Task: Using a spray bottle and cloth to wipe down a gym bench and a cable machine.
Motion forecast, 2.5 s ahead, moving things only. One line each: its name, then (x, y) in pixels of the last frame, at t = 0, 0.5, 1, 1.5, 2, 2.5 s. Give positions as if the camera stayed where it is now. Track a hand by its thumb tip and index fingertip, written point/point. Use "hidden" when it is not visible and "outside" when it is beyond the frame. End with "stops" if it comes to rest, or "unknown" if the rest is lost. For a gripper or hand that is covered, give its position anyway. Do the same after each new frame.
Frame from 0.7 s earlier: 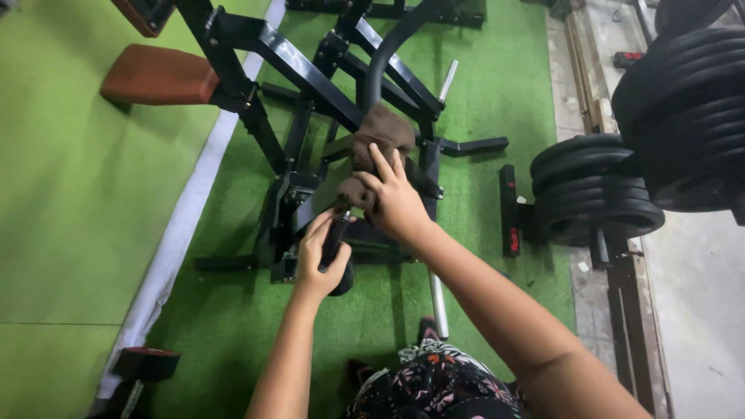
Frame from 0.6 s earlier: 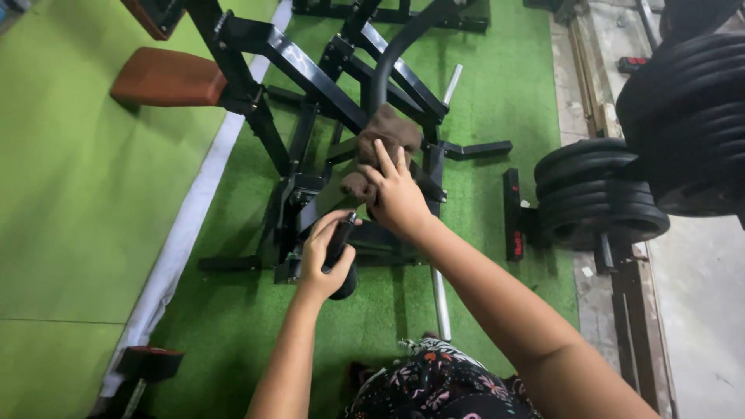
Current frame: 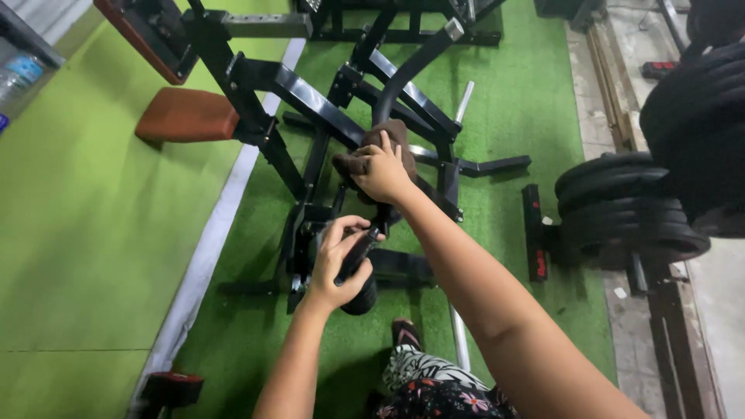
brown cloth: (377, 157) (379, 128) (379, 119) (378, 126) (423, 112) (433, 41)
black spray bottle: (357, 275) (371, 232) (362, 225) (352, 241) stops
left hand: (366, 263)/(377, 237) (386, 219)/(405, 205) (381, 206)/(404, 193) (383, 219)/(398, 213) (375, 224)/(390, 214) (377, 225)/(388, 209)
right hand: (357, 177)/(353, 160) (365, 159)/(350, 145) (366, 142)/(359, 130) (372, 154)/(371, 131) (424, 99)/(422, 103) (401, 62)/(409, 29)

